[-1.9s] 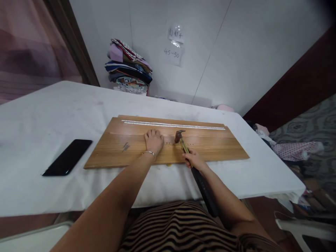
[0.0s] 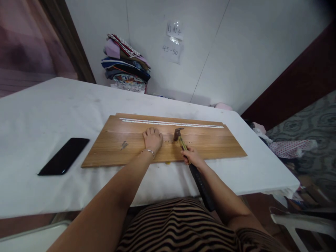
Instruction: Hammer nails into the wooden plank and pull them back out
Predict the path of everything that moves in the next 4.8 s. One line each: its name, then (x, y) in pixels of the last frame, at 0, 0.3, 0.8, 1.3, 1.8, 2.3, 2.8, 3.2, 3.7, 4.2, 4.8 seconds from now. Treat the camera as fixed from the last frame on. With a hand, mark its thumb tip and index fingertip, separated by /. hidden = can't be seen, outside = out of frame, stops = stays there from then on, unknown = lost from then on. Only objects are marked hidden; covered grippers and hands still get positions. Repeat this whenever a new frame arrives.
claw hammer with black grip: (193, 169) (193, 170) (193, 169) (193, 168) (195, 166) (197, 163) (198, 160) (200, 158) (196, 166) (195, 171) (194, 172)
right hand: (181, 152)/(182, 151) (181, 152)/(183, 152) (180, 152)/(182, 151) (179, 151)/(182, 151) (179, 150)/(182, 149) (180, 146)/(183, 146) (181, 145)/(184, 145) (182, 144)/(185, 144) (184, 149)/(187, 148) (182, 154)/(182, 152) (181, 154)/(183, 153)

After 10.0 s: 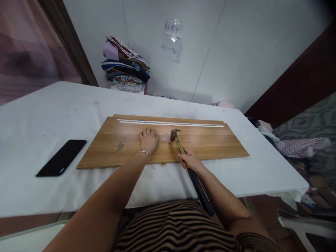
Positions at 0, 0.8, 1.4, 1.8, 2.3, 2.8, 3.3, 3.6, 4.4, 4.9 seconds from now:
claw hammer with black grip: (191, 173) (191, 170) (190, 170) (191, 168) (195, 163) (199, 161) (193, 171) stops
right hand: (178, 155)/(179, 153) (178, 153)/(179, 152) (176, 153)/(179, 152) (175, 151)/(179, 150) (178, 148)/(180, 146) (180, 146)/(183, 145) (177, 153)/(180, 152) stops

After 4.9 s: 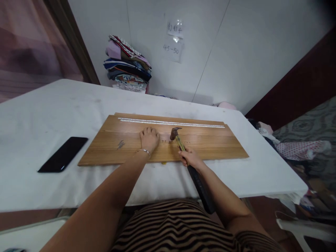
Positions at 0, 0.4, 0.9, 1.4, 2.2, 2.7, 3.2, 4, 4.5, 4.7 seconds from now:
right hand: (177, 152)/(179, 151) (177, 153)/(180, 152) (177, 154)/(179, 152) (177, 154)/(181, 153) (177, 154)/(178, 152) (178, 153)/(180, 152) (177, 153)/(180, 152) (176, 154)/(178, 153) (176, 151)/(180, 151) (178, 146)/(181, 148)

